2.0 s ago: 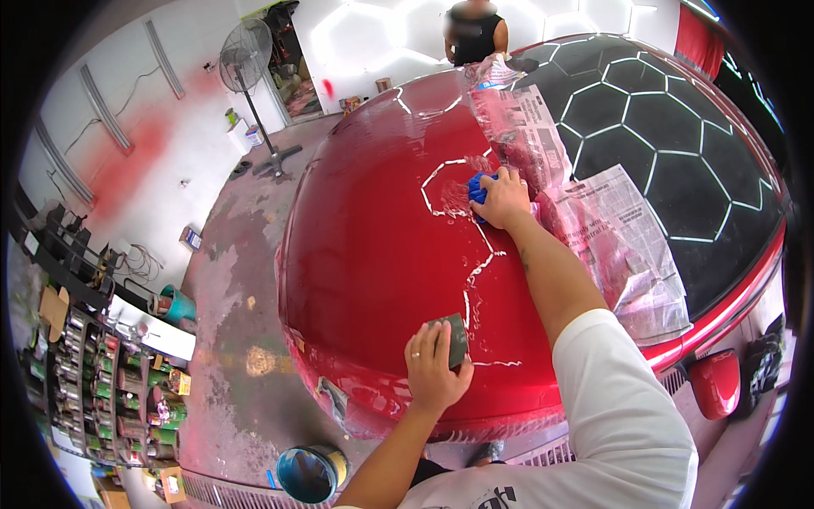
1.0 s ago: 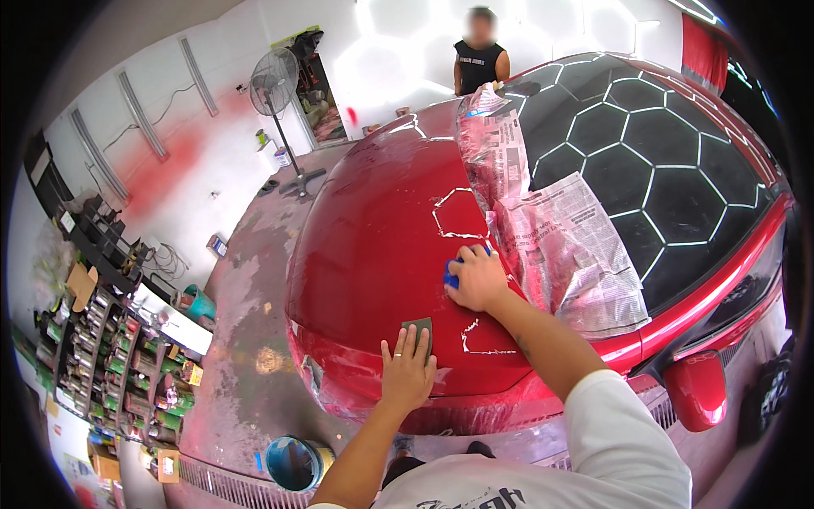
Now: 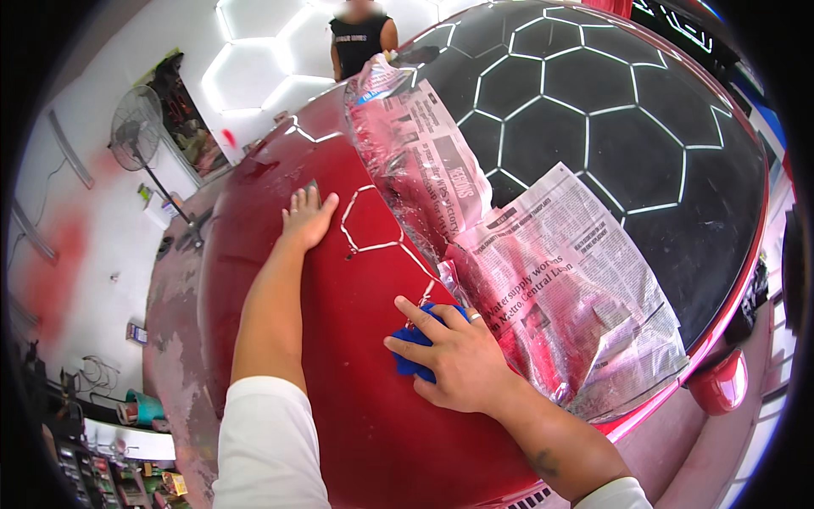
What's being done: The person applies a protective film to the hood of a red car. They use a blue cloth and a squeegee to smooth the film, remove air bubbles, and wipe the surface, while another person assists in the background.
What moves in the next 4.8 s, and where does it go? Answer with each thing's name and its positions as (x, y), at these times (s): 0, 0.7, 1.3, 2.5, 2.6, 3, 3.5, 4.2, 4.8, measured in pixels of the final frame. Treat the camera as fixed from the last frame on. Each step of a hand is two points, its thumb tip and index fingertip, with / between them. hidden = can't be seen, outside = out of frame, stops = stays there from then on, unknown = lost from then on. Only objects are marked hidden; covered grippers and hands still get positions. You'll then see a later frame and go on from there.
blue cloth: (421, 346) (408, 369) (414, 366) (414, 363) (434, 374) (438, 374) (425, 357) (426, 376) (425, 371)
dark gray-green squeegee pad: (309, 193) (401, 465) (295, 184) (343, 386) (317, 323) (332, 344) (354, 373) (302, 205) (340, 311)
left hand: (332, 195)/(305, 186) (437, 481)/(399, 446) (319, 188)/(307, 182) (387, 405)/(349, 371) (356, 342)/(323, 312) (301, 184)/(280, 184) (405, 406)/(356, 365) (331, 212)/(305, 198) (380, 339)/(341, 302)
right hand: (417, 379)/(403, 349) (395, 375)/(396, 350) (410, 388)/(412, 369) (412, 373)/(416, 350) (428, 385)/(432, 365) (431, 394)/(434, 374) (420, 368)/(424, 348) (421, 395)/(423, 373) (416, 377)/(415, 356)

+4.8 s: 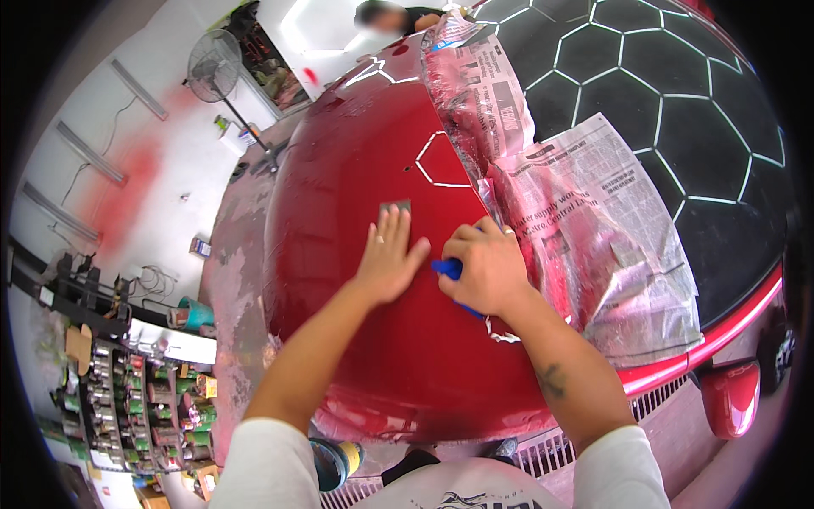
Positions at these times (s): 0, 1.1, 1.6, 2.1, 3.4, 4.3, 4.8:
blue cloth: (454, 272) (483, 319) (483, 308) (490, 317) (530, 266) (471, 319) (484, 302)
dark gray-green squeegee pad: (396, 216) hidden (435, 294) (423, 193) (454, 249) (420, 138) (448, 192)
left hand: (425, 245)/(398, 210) (419, 100)/(395, 96) (469, 341)/(440, 293) (449, 221)/(425, 190) (489, 284)/(458, 242) (451, 155)/(432, 136) (515, 337)/(495, 299)
right hand: (445, 275)/(449, 258) (474, 356)/(470, 331) (468, 312)/(472, 294) (481, 327)/(484, 308) (512, 259)/(521, 241) (469, 337)/(470, 316) (468, 282)/(473, 284)

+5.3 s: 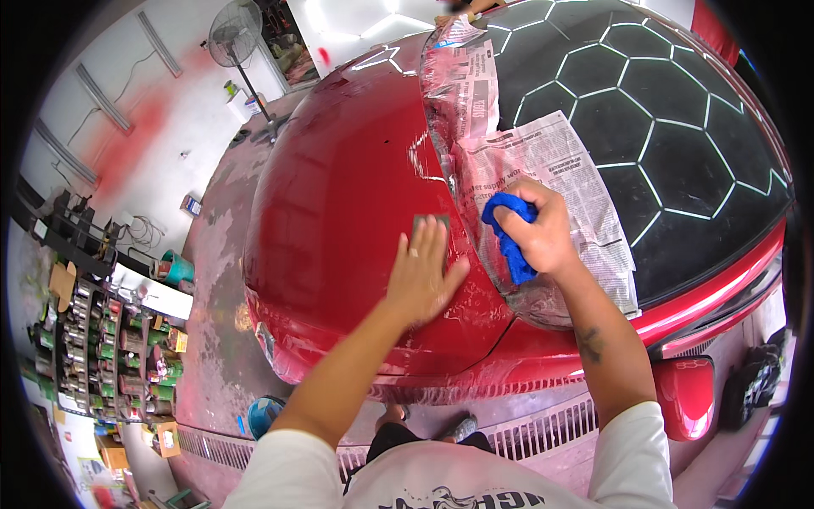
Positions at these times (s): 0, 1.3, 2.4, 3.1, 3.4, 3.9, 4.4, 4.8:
blue cloth: (510, 229) (502, 225) (492, 235) (460, 281) (467, 272) (426, 285) (397, 304) (437, 278)
dark gray-green squeegee pad: (431, 230) (406, 132) (427, 263) (395, 100) (394, 117) (384, 316) (360, 316) (488, 242)
left hand: (460, 261)/(433, 223) (434, 139)/(411, 125) (461, 307)/(428, 257) (416, 105)/(394, 95) (422, 130)/(400, 112) (392, 349)/(394, 313) (366, 318)/(372, 307) (463, 302)/(446, 249)
right hand: (495, 215)/(501, 217) (494, 217)/(502, 205) (480, 229)/(487, 213) (459, 300)/(463, 278) (468, 290)/(468, 269) (406, 281)/(426, 252) (388, 329)/(385, 304) (511, 257)/(509, 260)

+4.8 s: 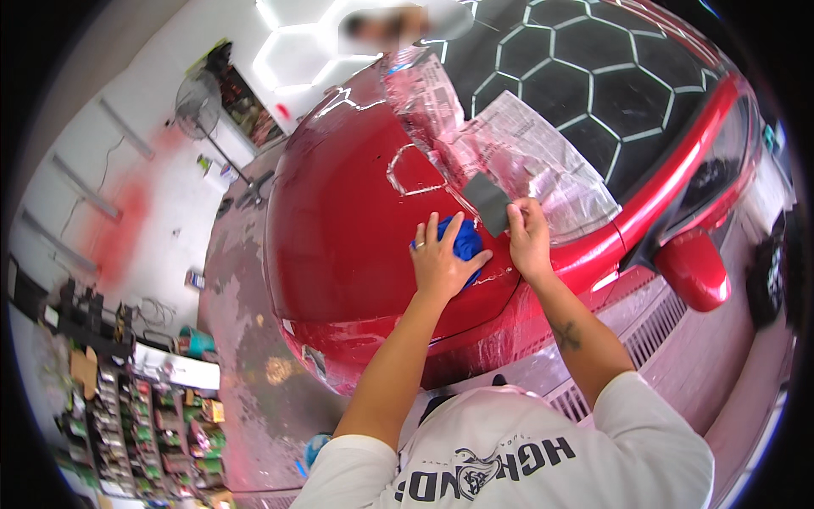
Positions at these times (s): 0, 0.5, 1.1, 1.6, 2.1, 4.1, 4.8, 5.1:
blue cloth: (458, 244) (352, 295) (351, 466) (329, 460) (303, 453) (396, 193) (384, 237) (371, 237)
dark gray-green squeegee pad: (488, 202) (518, 213) hidden hidden (547, 228) (509, 248) (555, 237) (499, 266)
left hand: (484, 258)/(458, 218) (359, 297)/(341, 292) (355, 462)/(341, 466) (384, 455)/(380, 455) (298, 448)/(298, 448) (404, 212)/(394, 193) (409, 247)/(389, 234) (390, 246)/(367, 234)
right hand: (509, 207)/(509, 211) (527, 201)/(526, 199) (555, 165)/(558, 149) (551, 132)/(547, 106) (558, 232)/(560, 221) (536, 254)/(534, 248) (560, 249)/(569, 243) (513, 294)/(495, 268)

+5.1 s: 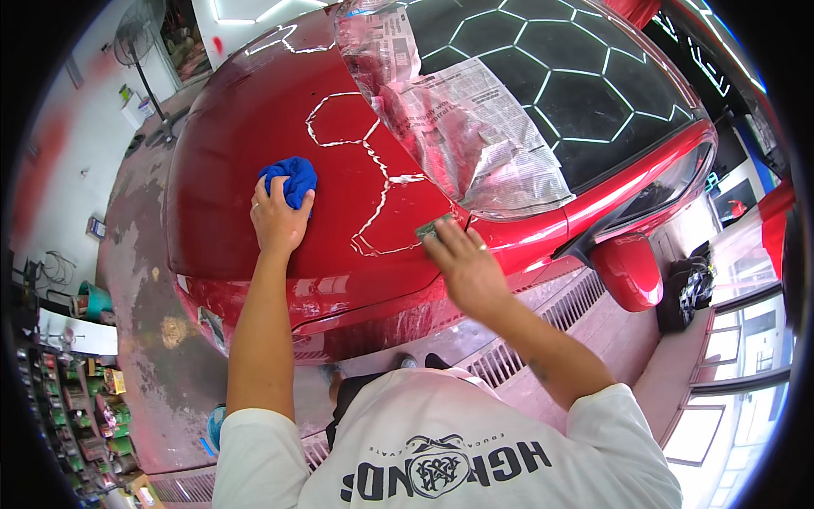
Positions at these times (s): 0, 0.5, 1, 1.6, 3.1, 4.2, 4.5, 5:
blue cloth: (289, 181) (287, 181) (440, 195) (253, 176) (254, 173) (253, 177) (260, 173) (348, 126)
dark gray-green squeegee pad: (435, 230) (435, 238) (479, 184) (387, 162) (437, 244) (375, 204) (357, 126) (516, 209)
left hand: (308, 193)/(285, 177) (309, 196)/(285, 179) (444, 228)/(437, 196) (269, 181)/(251, 178) (273, 176)/(245, 154) (276, 179)/(252, 161) (289, 182)/(262, 158) (373, 152)/(359, 125)
right hand: (447, 264)/(431, 232) (421, 267)/(436, 232) (485, 179)/(478, 162) (391, 191)/(387, 165) (435, 282)/(422, 245) (379, 233)/(371, 200) (359, 151)/(357, 128) (535, 202)/(517, 193)

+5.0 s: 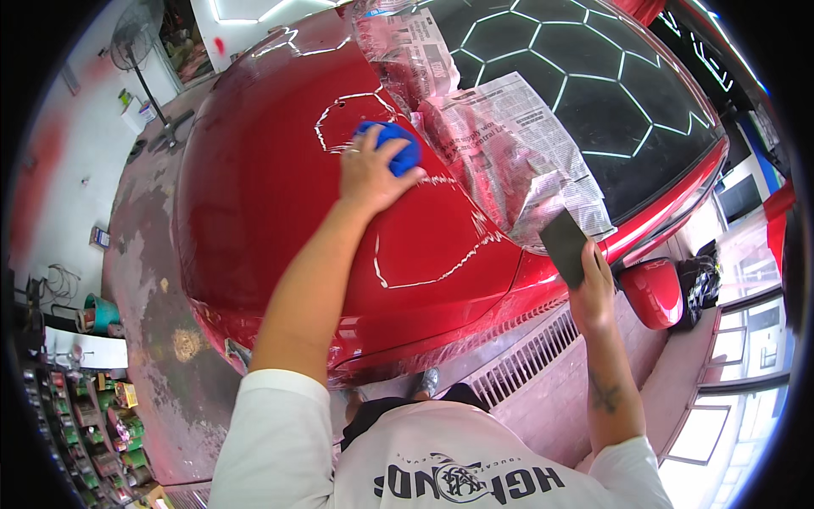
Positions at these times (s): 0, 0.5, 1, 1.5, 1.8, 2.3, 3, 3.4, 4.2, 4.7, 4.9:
blue cloth: (390, 148) (442, 224) (254, 191) (273, 156) (269, 161) (270, 159) (273, 154) (277, 160) (279, 152) (273, 162) (275, 159)
dark gray-green squeegee pad: (566, 247) (569, 255) (494, 272) (386, 104) (358, 68) (388, 108) (453, 207) (359, 52) (481, 269) hidden hidden
left hand: (418, 177)/(402, 146) (451, 247)/(446, 221) (274, 190)/(254, 186) (294, 158)/(276, 148) (292, 164)/(273, 153) (293, 162)/(274, 150) (296, 156)/(277, 145) (295, 166)/(276, 146) (301, 154)/(284, 139) (298, 165)/(282, 146) (297, 165)/(280, 145)
right hand: (585, 243)/(567, 229) (560, 266)/(571, 264) (490, 300)/(484, 264) (380, 122)/(388, 104) (352, 75)/(362, 66) (351, 72)/(355, 67) (453, 242)/(450, 207) (344, 67)/(353, 62) (469, 310)/(466, 270) (335, 74)/(340, 70) (329, 62)/(335, 59)

